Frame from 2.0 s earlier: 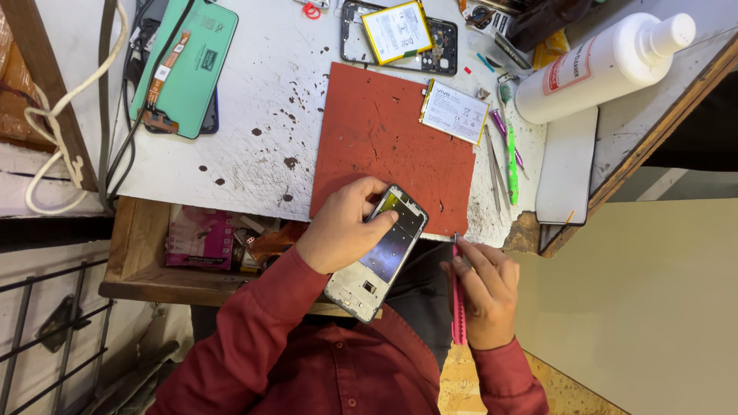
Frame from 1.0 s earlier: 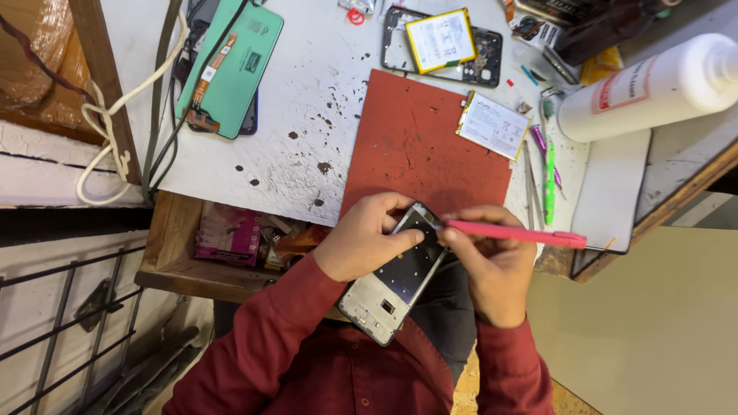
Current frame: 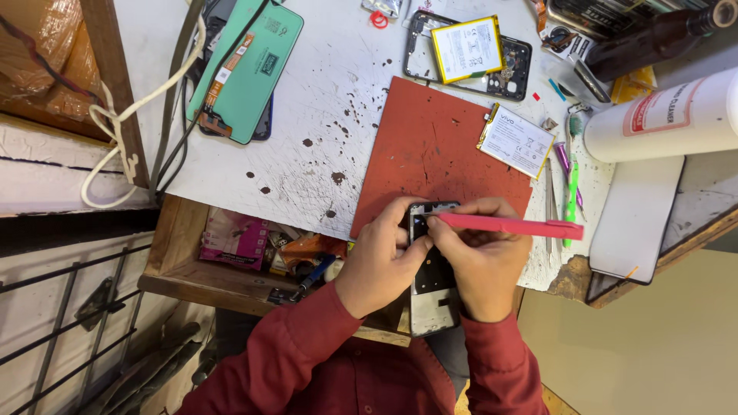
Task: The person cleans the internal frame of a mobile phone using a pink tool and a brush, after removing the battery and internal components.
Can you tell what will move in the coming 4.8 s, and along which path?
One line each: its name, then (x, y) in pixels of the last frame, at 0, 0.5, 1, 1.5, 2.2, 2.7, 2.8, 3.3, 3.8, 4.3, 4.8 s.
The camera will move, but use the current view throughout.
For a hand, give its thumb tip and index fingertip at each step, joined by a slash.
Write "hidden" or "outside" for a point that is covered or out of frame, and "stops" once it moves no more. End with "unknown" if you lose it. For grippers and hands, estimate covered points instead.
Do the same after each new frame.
black and silver phone frame: (435, 270) (428, 259) (418, 249) (419, 250) (422, 249) (424, 253) (423, 250) (423, 250) (422, 254) (429, 261) (449, 266)
pink cutter tool: (507, 225) (481, 200) (472, 209) (466, 198) (484, 199) (482, 198) (478, 199) (484, 200) (488, 207) (528, 176) (505, 206)
green toothbrush: (573, 179) (573, 179) (573, 179) (573, 179) (573, 179) (573, 179) (573, 179) (573, 179) (573, 179) (573, 179) (582, 155)
left hand: (428, 239)/(424, 206) (425, 228)/(419, 203) (420, 223)/(418, 194) (421, 219)/(414, 194) (420, 224)/(414, 191) (421, 225)/(416, 196) (422, 224)/(416, 196) (420, 226)/(415, 194) (420, 227)/(417, 197) (425, 240)/(421, 205) (463, 394)/(493, 346)
right hand: (438, 221)/(460, 214) (421, 206)/(446, 204) (421, 197)/(445, 201) (420, 201)/(448, 198) (437, 199)/(469, 196) (435, 196)/(471, 193) (432, 198)/(469, 194) (438, 195)/(473, 195) (435, 195)/(470, 196) (492, 203)/(523, 183) (596, 180)/(620, 168)

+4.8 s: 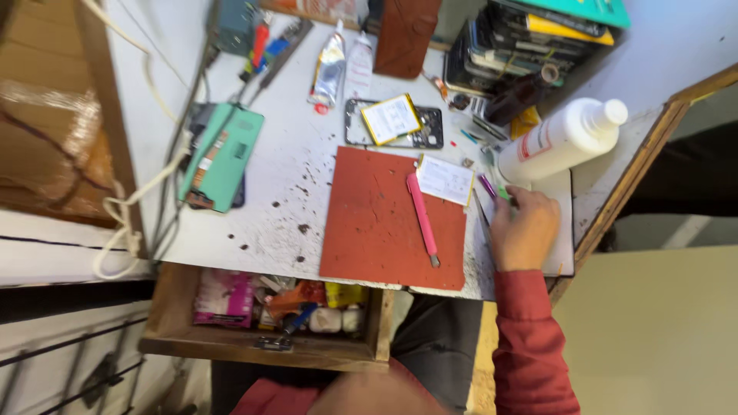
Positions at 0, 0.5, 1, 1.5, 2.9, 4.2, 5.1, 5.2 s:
black and silver phone frame: (400, 275) (415, 273) (398, 286) (340, 212) (410, 288) (346, 221) (292, 220) (293, 219)
pink cutter tool: (422, 219) (422, 219) (422, 219) (422, 219) (422, 219) (422, 219) (437, 204) (464, 196)
green toothbrush: (500, 188) (430, 239) (422, 261) (453, 319) (417, 277) (437, 284) (492, 201) (492, 201)
left hand: (415, 355)/(426, 309) (399, 276)/(390, 231) (383, 275)/(370, 224) (290, 201)/(303, 177) (386, 264)/(391, 241) (297, 221)/(294, 190) (238, 214)/(241, 193) (240, 210)/(243, 189)
right hand: (499, 199)/(511, 188) (434, 250)/(439, 239) (412, 269)/(414, 261) (452, 325)/(449, 314) (441, 284)/(448, 274) (439, 288)/(443, 278) (446, 221)/(455, 198) (467, 210)/(479, 190)

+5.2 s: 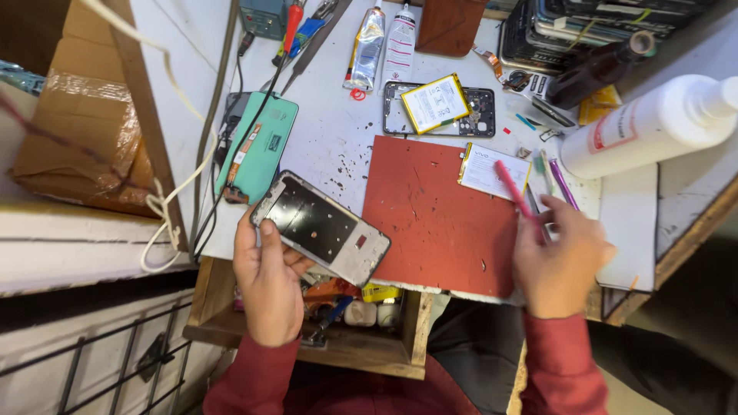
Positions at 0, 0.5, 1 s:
black and silver phone frame: (321, 228) (405, 224) (411, 237)
pink cutter tool: (519, 201) (535, 186) (535, 186)
left hand: (265, 220)/(270, 196) (358, 210)/(360, 185) (286, 160)/(254, 130)
right hand: (521, 219)/(538, 195) (412, 270)/(437, 205) (416, 285)/(439, 219)

